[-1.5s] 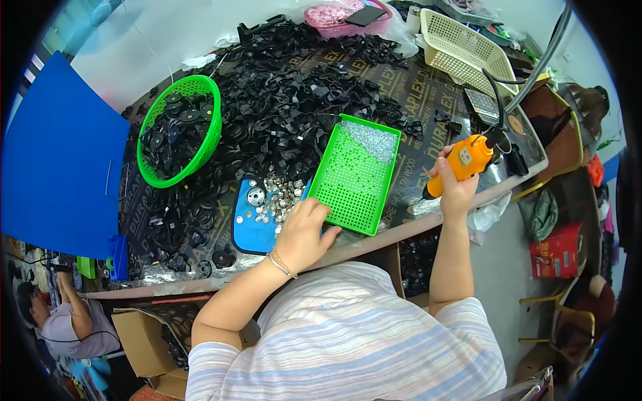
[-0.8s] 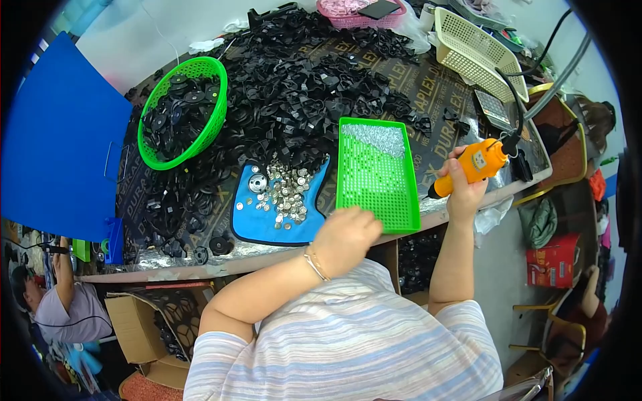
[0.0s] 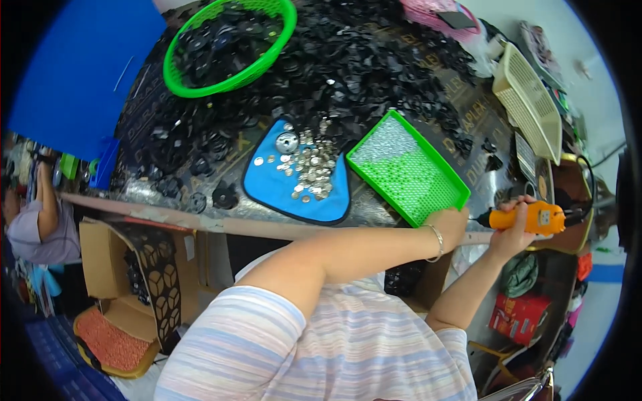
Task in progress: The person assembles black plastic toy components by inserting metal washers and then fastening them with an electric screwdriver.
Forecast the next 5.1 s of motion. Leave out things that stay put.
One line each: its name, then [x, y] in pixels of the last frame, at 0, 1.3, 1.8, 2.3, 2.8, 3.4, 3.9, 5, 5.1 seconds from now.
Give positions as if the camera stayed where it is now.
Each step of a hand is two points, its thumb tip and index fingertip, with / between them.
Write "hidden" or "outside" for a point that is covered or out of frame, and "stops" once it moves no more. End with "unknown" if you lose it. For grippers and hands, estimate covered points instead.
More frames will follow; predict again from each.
orange electric screwdriver: [528, 218] [488, 192] [480, 189] [478, 188] [496, 207] [468, 212] [468, 207] [484, 201] [486, 212]
round black plastic assembly: [225, 196] [230, 195] [343, 223] [377, 211] stops
left hand: [458, 230]/[457, 219] [232, 201]/[222, 184] [345, 223]/[349, 212] [380, 215]/[379, 212] stops
right hand: [521, 203]/[527, 198] [480, 183]/[487, 166] [458, 176]/[471, 168] [451, 173]/[463, 166] [488, 205]/[486, 177] [434, 213]/[441, 188] [444, 215]/[445, 187] [472, 200]/[470, 174] [478, 218]/[471, 188]

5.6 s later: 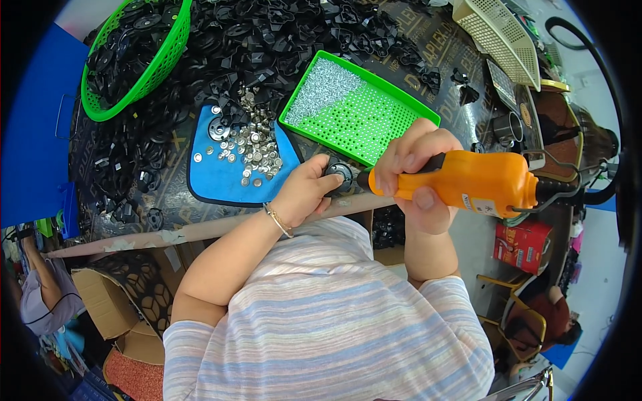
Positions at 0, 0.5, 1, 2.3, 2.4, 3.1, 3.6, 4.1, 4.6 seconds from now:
orange electric screwdriver: [456, 180] [481, 174] [453, 136] [446, 195] [444, 193] [520, 174] [494, 123] [515, 120] [490, 96]
round black plastic assembly: [339, 176] [340, 177] [337, 173] [340, 177] [341, 176] [314, 136] [103, 69] stops
black plastic bracket: hidden hidden hidden hidden hidden hidden hidden [124, 167] [147, 174]
left hand: [342, 177]/[341, 175] [343, 179]/[341, 175] [341, 179]/[342, 160] [348, 197]/[349, 164] [348, 196]/[350, 163] [315, 156]/[316, 116] [110, 78]/[91, 69] [132, 169]/[119, 160] [157, 174]/[147, 170]
right hand: [411, 193]/[413, 160] [455, 200]/[444, 150] [408, 136]/[416, 115] [390, 214]/[386, 174] [387, 217]/[383, 174] [502, 163]/[494, 128] [481, 110]/[494, 95] [508, 121]/[545, 132] [283, 158]/[280, 147]

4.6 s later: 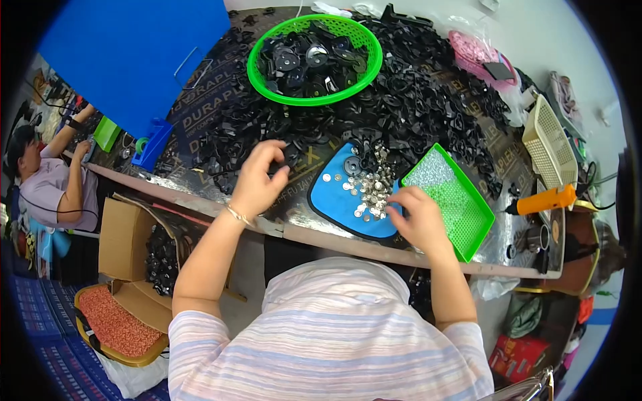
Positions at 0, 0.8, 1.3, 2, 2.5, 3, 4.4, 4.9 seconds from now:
black plastic disc: [353, 165] [353, 165] [353, 165] [353, 165] [354, 176] [348, 204] [321, 214] [307, 202]
black plastic bracket: [276, 165] [321, 220] [329, 213] [326, 215] [318, 215] [306, 207] [311, 207] [300, 208]
small metal washer: hidden hidden [338, 216] [332, 218] [322, 217] [308, 207] hidden hidden
left hand: [284, 171]/[279, 163] [326, 229]/[320, 212] [322, 210]/[333, 208] [319, 212]/[330, 211] [308, 213]/[319, 209] [295, 204]/[305, 200] [321, 217]/[323, 208] [305, 197]/[294, 174]
right hand: [393, 209]/[394, 200] [360, 196]/[361, 194] [346, 213]/[348, 211] [343, 214]/[341, 201] [356, 189]/[357, 164] [361, 216]/[350, 190] [330, 233]/[325, 202] [351, 221]/[349, 186]

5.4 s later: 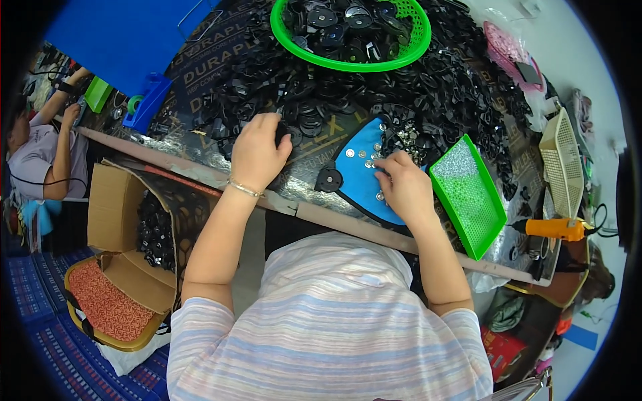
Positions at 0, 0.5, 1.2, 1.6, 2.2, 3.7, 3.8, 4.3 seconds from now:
black plastic bracket: [284, 133] [350, 190] [358, 193] [361, 199] [357, 207] [347, 207] [347, 206] [344, 216]
small metal washer: [369, 163] [371, 166] [365, 196] [363, 198] [359, 206] [348, 206] [348, 205] hidden
black plastic disc: hidden hidden hidden [402, 147] [392, 149] [371, 181] [377, 176] [352, 208]
left hand: [285, 138]/[280, 120] [340, 207]/[346, 171] [358, 209]/[357, 187] [354, 202]/[361, 187] [350, 210]/[358, 199] [336, 208]/[346, 196] [336, 206]/[346, 195] [331, 203]/[345, 196]
right hand: [381, 176]/[379, 166] [376, 174]/[380, 164] [373, 206]/[373, 191] [396, 161]/[402, 137] [388, 151]/[388, 136] [370, 196]/[379, 169] [374, 197]/[379, 164] [364, 226]/[352, 195]

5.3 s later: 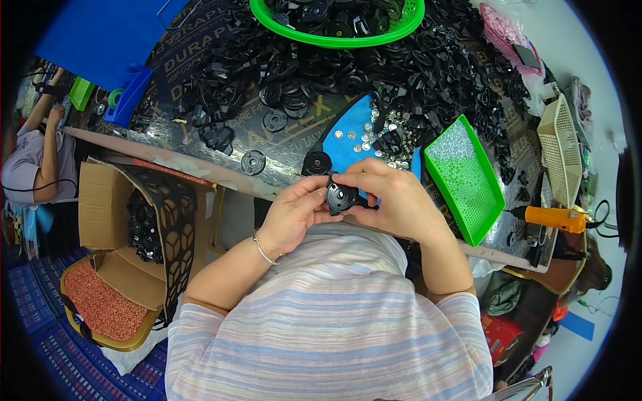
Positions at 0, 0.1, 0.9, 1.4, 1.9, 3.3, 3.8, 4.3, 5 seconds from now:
black plastic bracket: [335, 204] [336, 202] [337, 202] [335, 207] [338, 198] [341, 206] [269, 147] [290, 149] [290, 149]
black plastic disc: [341, 195] [343, 194] [346, 191] [342, 199] [353, 188] [348, 198] [273, 142] [292, 144] [292, 144]
left hand: [322, 189]/[336, 179] [323, 189]/[338, 180] [324, 185]/[339, 177] [325, 189]/[341, 182] [325, 186]/[341, 178] [333, 191]/[342, 185] [275, 142]/[264, 129] [257, 121]/[247, 108] [291, 164]/[301, 137]
right hand: [359, 211]/[341, 180] [362, 209]/[344, 179] [356, 213]/[347, 173] [356, 220]/[340, 180] [359, 210]/[360, 172] [361, 216]/[348, 182] [359, 209]/[356, 166] [376, 198]/[372, 162] [370, 154]/[369, 143]

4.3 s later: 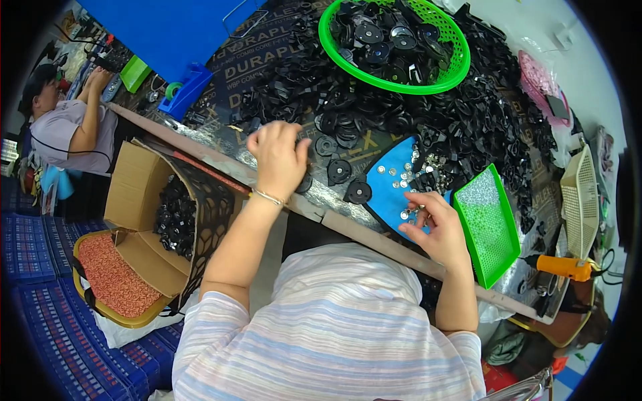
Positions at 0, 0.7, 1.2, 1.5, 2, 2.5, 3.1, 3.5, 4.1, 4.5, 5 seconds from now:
black plastic bracket: hidden [350, 187] [365, 220] [381, 215] [381, 212] [380, 215] [364, 217] [357, 214] [367, 216] stops
small metal washer: hidden hidden [402, 187] [401, 208] [387, 213] [382, 214] [365, 217] [358, 213] [368, 216] [368, 217] [375, 217]
black plastic disc: hidden hidden hidden hidden hidden hidden [369, 136] [383, 147] [387, 189] [384, 192] [376, 218]
left hand: [308, 143]/[300, 130] [337, 188]/[350, 165] [365, 225]/[369, 191] [376, 226]/[378, 199] [376, 214]/[383, 204] [372, 215]/[381, 204] [354, 220]/[364, 207] [347, 215]/[355, 203] [357, 218]/[364, 206] [357, 218]/[366, 207] [358, 213]/[369, 205]
right hand: [405, 231]/[407, 198] [404, 190]/[405, 180] [407, 197]/[409, 187] [407, 214]/[407, 202] [392, 220]/[395, 208] [418, 207]/[420, 194] [367, 144]/[367, 126] [393, 149]/[393, 134] [392, 208]/[396, 182] [381, 209]/[393, 182] [384, 236]/[378, 204]

